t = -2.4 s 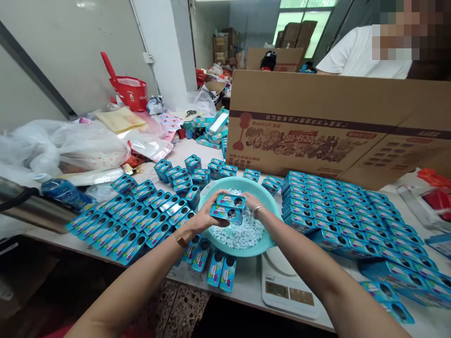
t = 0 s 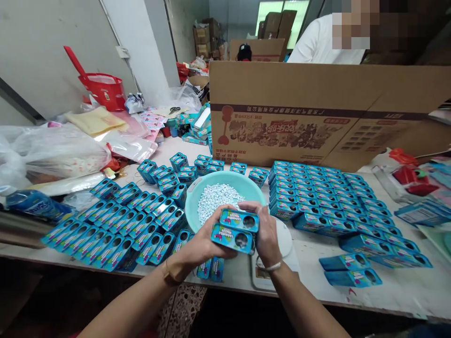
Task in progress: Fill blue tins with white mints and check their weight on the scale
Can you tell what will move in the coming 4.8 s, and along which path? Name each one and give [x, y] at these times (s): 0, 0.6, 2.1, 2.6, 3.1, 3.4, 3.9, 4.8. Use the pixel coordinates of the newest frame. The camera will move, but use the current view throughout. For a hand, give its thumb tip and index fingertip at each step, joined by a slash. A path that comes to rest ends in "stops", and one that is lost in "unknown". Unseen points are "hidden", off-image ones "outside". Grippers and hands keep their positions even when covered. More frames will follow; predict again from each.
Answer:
blue mint tin: [240, 221] [271, 256] [328, 258] stops
blue mint tin: [233, 239] [271, 280] [342, 274] stops
pair of blue mint tins: hidden hidden hidden outside outside [388, 312] [267, 250] [232, 228]
left hand: [239, 256]/[237, 210] [283, 295]/[264, 244] [344, 327]/[307, 266] outside/[331, 305] outside outside [247, 275]/[245, 252] [211, 241]/[230, 241]
right hand: [263, 205]/[239, 207] [311, 291]/[301, 282] outside outside unknown

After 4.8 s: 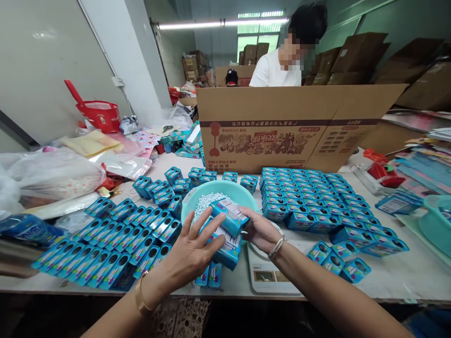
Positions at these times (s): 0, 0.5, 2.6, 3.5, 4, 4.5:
pair of blue mint tins: [225, 230] [202, 211] [217, 195] [220, 201] [220, 201] [211, 202]
left hand: [206, 243]/[224, 241] [196, 222]/[195, 195] [217, 206]/[208, 190] [218, 213]/[212, 194] [219, 216]/[215, 196] [212, 215]/[208, 195]
right hand: [237, 207]/[235, 209] [216, 204]/[205, 215] [222, 179]/[222, 182] [221, 182]/[221, 184] [226, 179]/[223, 184] [225, 185]/[224, 187]

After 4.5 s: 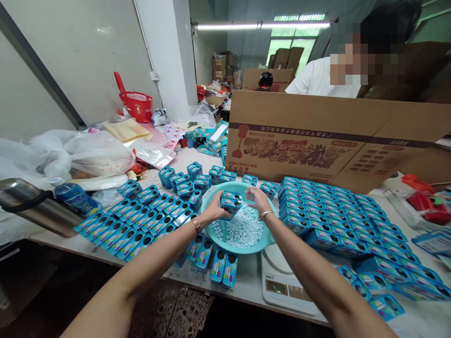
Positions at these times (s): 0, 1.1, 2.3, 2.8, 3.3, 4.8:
pair of blue mint tins: [230, 202] [223, 212] [235, 199] hidden hidden [228, 213]
left hand: [231, 215]/[228, 194] [227, 216]/[222, 203] [235, 211]/[227, 190] unknown
right hand: [248, 188]/[245, 190] [238, 190]/[237, 191] [240, 180]/[240, 183] [245, 180]/[241, 184] [247, 180]/[241, 184] [230, 239]/[227, 222]

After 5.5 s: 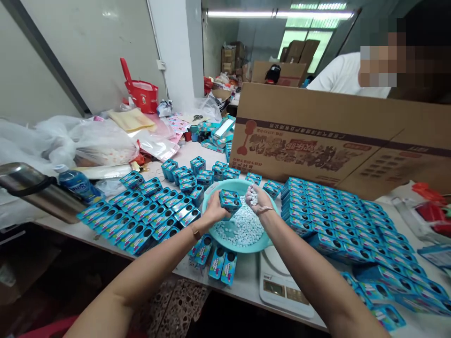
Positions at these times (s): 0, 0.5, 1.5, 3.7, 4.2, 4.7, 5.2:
pair of blue mint tins: [232, 208] [237, 203] [237, 205] [272, 189] stops
right hand: [251, 181]/[247, 184] [253, 176]/[250, 179] [271, 184]/[262, 182] unknown

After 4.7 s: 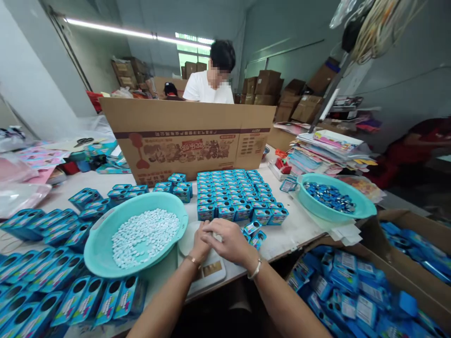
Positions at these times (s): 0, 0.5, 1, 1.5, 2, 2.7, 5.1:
batch of blue mint tins: [264, 195] [264, 195] [264, 197] [261, 198] [261, 198] [269, 191] [276, 188]
left hand: [212, 229]/[218, 230] [198, 217]/[194, 196] [241, 179]/[237, 169] [256, 170]/[248, 172] [257, 170]/[250, 171] [268, 167]/[260, 168] [152, 267]/[150, 258]
right hand: [201, 238]/[201, 235] [276, 236]/[289, 223] [260, 222]/[262, 207] [253, 222]/[253, 212] [255, 219]/[256, 210] [276, 210]/[277, 201] [272, 205]/[262, 203]

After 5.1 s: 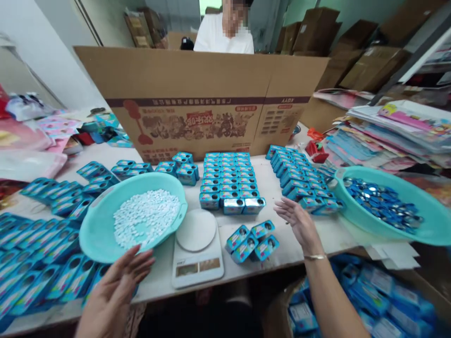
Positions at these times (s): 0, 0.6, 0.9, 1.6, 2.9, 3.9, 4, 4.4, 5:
blue mint tin: [237, 238] [242, 236] [246, 232] [242, 229] [209, 223] [162, 277] [161, 281] [160, 281] [151, 282]
blue mint tin: [245, 249] [248, 249] [251, 243] [246, 240] stops
left hand: [127, 272]/[135, 251] [250, 274]/[235, 230] [247, 260]/[242, 228] [230, 244]/[240, 223] [187, 257]/[181, 242] [168, 280]/[160, 269] [166, 285]/[159, 275] [163, 286]/[158, 276] [155, 289]/[149, 280]
right hand: [293, 205]/[278, 199] [261, 261]/[257, 229] [259, 254]/[252, 225] [260, 248]/[245, 225] [218, 269]/[229, 247] [208, 288]/[208, 263] [208, 287]/[209, 263] [210, 286]/[210, 265] [229, 283]/[230, 263]

